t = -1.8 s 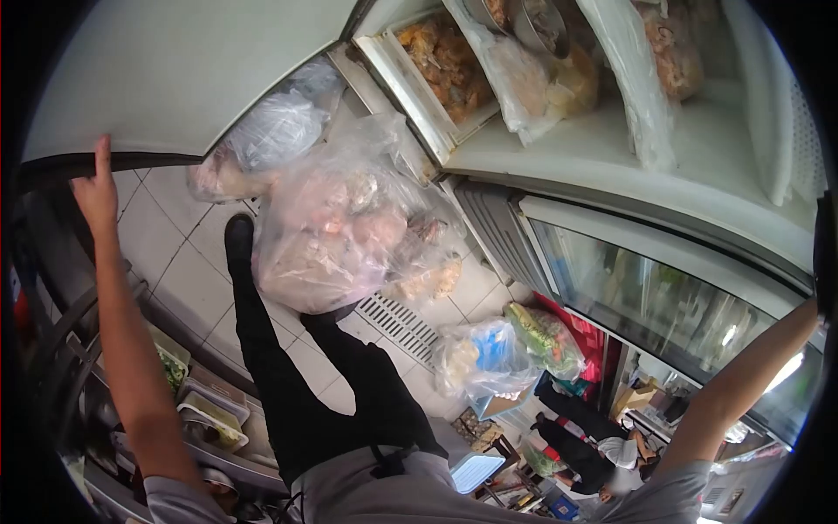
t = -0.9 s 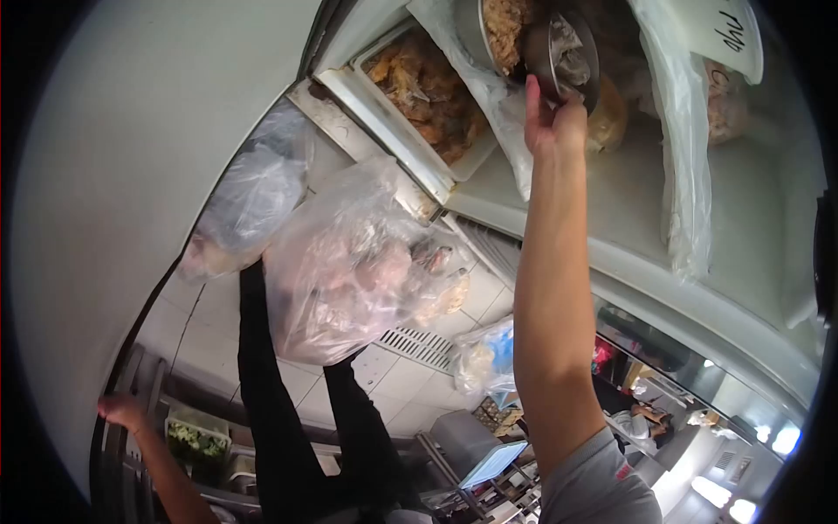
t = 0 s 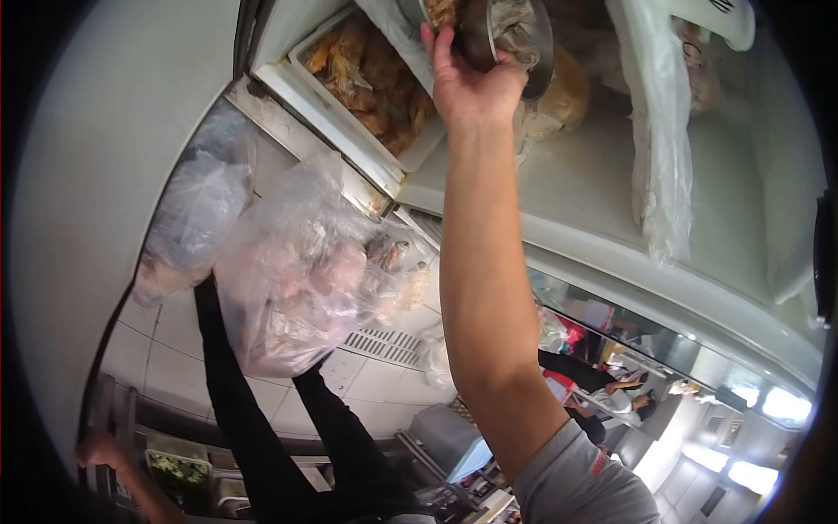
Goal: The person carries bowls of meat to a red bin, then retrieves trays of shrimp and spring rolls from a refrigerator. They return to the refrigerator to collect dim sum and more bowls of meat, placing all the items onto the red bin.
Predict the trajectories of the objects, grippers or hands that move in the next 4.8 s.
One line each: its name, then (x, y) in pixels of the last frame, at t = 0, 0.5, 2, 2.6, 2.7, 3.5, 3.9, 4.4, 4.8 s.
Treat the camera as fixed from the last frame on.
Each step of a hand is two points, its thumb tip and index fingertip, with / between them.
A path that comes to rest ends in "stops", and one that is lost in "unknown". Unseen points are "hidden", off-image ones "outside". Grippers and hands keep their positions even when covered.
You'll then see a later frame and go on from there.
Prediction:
grey refrigerator door: (98, 183) (43, 190) (529, 101) stops
steel bowl of minced meat: (448, 16) outside (407, 351) (426, 277) (417, 300) (398, 489) (402, 480) (410, 460) (390, 456)
steel bowl of bagged meat: (511, 37) (527, 65) (464, 418) (513, 383) (501, 411) outside outside (422, 519) (417, 504)
left hand: (80, 420)/(82, 432) (77, 427)/(88, 419) (401, 354)/(395, 348) (467, 289)/(455, 295) (462, 312)/(450, 316) (428, 512)/(420, 502) (435, 508)/(419, 499) (431, 485)/(423, 479) (408, 478)/(404, 472)
right hand: (508, 38)/(471, 21) (487, 95)/(465, 65) (443, 452)/(433, 429) (521, 439)/(485, 419) (498, 478)/(467, 449) unknown

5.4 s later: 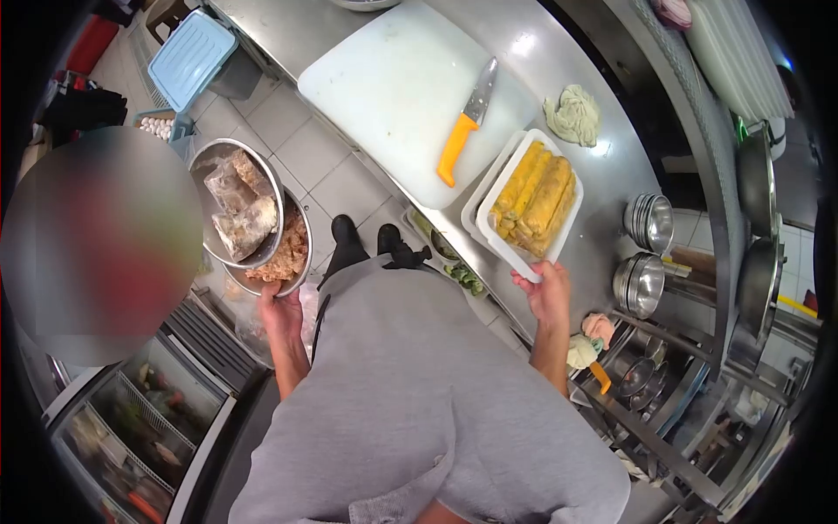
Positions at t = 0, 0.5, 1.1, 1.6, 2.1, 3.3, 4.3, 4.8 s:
steel bowl of minced meat: (280, 255) (284, 267) (251, 247) (130, 250) (90, 215) (57, 195) hidden hidden
steel bowl of bagged meat: (236, 203) (251, 203) (217, 200) (110, 220) (73, 223) (48, 204) hidden hidden
white tray of yellow spring rolls: (533, 200) (530, 199) (535, 179) (227, 74) (139, 51) hidden hidden hidden
white tray of shrimp: (479, 210) (530, 212) (504, 184) (257, 97) (167, 65) (90, 58) hidden hidden
left hand: (274, 281)/(270, 259) (277, 286)/(278, 265) (244, 270)/(241, 252) (126, 260)/(128, 250) (87, 228)/(89, 226) (54, 202)/(57, 204) unknown
right hand: (536, 259)/(528, 255) (531, 253)/(531, 241) (532, 251)/(535, 241) (264, 145)/(275, 141) (151, 76)/(168, 64) unknown

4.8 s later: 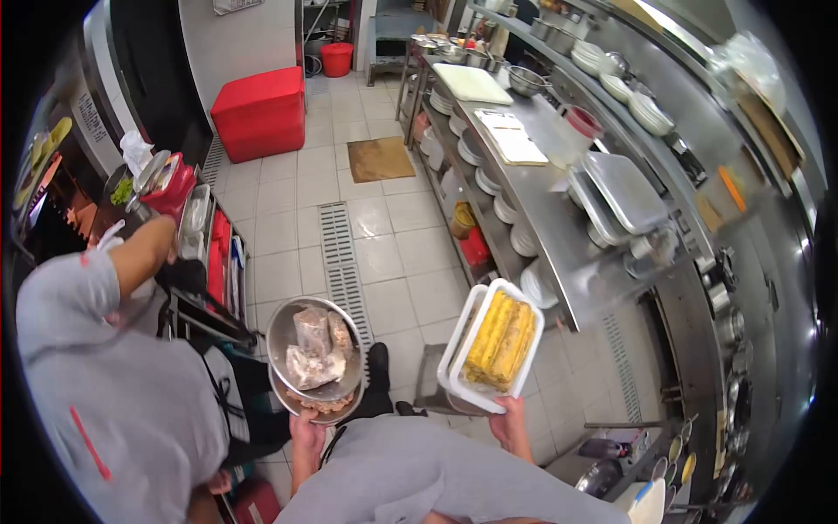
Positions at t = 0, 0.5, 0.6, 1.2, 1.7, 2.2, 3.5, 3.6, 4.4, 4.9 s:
steel bowl of minced meat: (318, 403) (317, 190) (327, 172) (310, 116) (325, 57) (344, 57) (443, 28) (449, 28) (470, 35) (478, 32)
steel bowl of bagged meat: (314, 348) (320, 154) (327, 140) (292, 104) (316, 46) (339, 48) (454, 29) (460, 30) (468, 33) (473, 29)
white tray of yellow spring rolls: (500, 341) (482, 209) (479, 190) (416, 86) (408, 62) (418, 36) (473, 40) (479, 42) (503, 34) (519, 41)
white tray of shrimp: (458, 347) (446, 210) (448, 188) (397, 80) (403, 48) (407, 29) (468, 35) (473, 37) (494, 29) (510, 37)
left hand: (313, 411)/(306, 387) (312, 190)/(310, 185) (318, 170)/(316, 168) (307, 114)/(301, 119) (324, 56)/(321, 59) (341, 54)/(338, 58) (444, 26)/(447, 29) (450, 26)/(453, 29) (468, 32)/(466, 34) (478, 30)/(474, 31)
right hand: (498, 397)/(498, 375) (479, 223)/(481, 220) (477, 201)/(477, 202) (417, 85)/(417, 87) (406, 58)/(407, 60) (413, 33)/(415, 34) (464, 32)/(467, 34) (470, 34)/(473, 37) (501, 34)/(501, 34) (519, 40)/(520, 41)

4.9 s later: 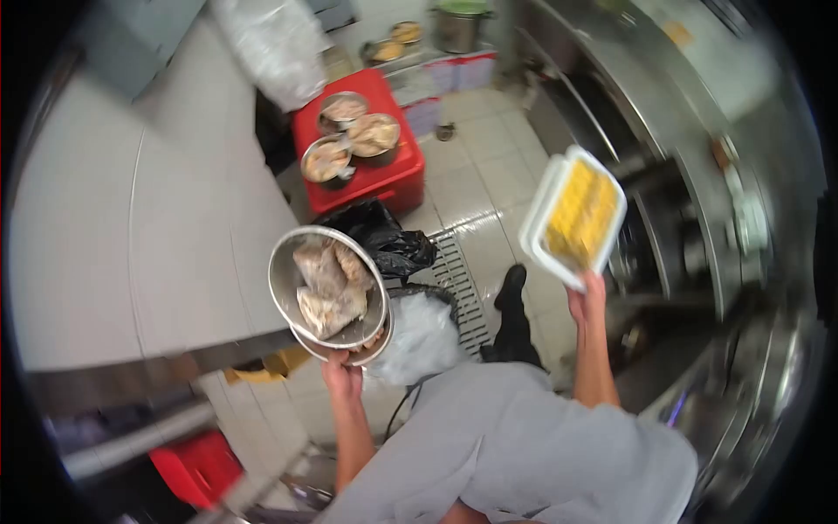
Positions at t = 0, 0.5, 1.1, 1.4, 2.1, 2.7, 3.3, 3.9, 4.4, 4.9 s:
steel bowl of minced meat: (354, 346) (514, 227) (482, 188) (466, 157) (373, 118) (408, 114) (437, 112) (437, 95) (377, 92) (355, 110)
steel bowl of bagged meat: (329, 287) (451, 191) (418, 183) (398, 181) (408, 167) (475, 120) (415, 79) (439, 42) (435, 40) (379, 71)
white tray of yellow spring rolls: (580, 216) (596, 171) (473, 62) (415, 46) (273, 124) (326, 140) stops
white tray of shrimp: (541, 210) (501, 145) (458, 87) (410, 73) (367, 129) (343, 163) hidden hidden hidden hidden
left hand: (348, 351)/(336, 327) (504, 243)/(476, 232) (478, 203)/(451, 205) (459, 175)/(433, 186) (424, 140)/(415, 144) (486, 125)/(481, 132) (458, 122)/(446, 130) (449, 116)/(441, 118) (391, 102)/(388, 107) (408, 115)/(406, 124)
right hand: (582, 272)/(584, 261) (628, 194)/(616, 185) (514, 70)/(500, 66) (451, 44)/(439, 45) (276, 97)/(273, 105) (311, 124)/(307, 136) (416, 60)/(399, 72) (457, 37)/(440, 41) (451, 35)/(441, 38) (392, 61)/(382, 64)

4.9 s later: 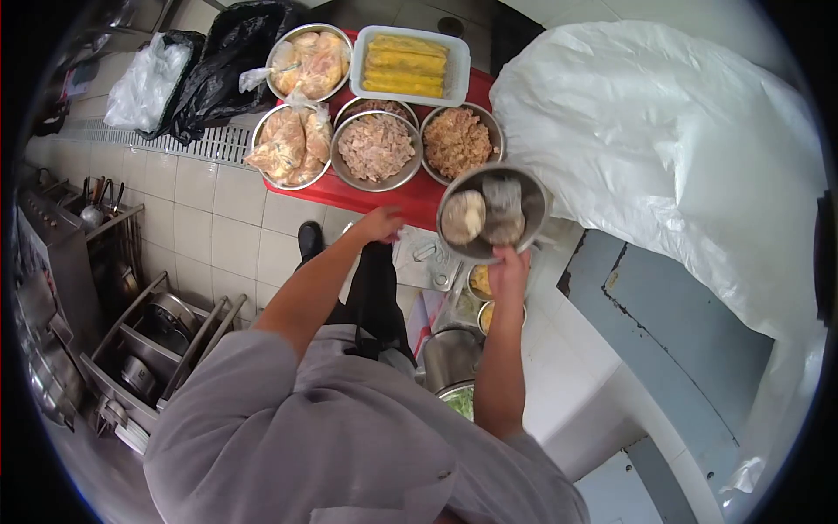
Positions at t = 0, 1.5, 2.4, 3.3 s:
steel bowl of bagged meat: (492, 214) (469, 143) stops
left hand: (401, 219)/(399, 208) (195, 354)/(198, 352) (141, 321)/(143, 318) unknown
right hand: (499, 247)/(510, 225) (330, 250)/(332, 253) (113, 188)/(115, 187) (130, 115)/(132, 117)

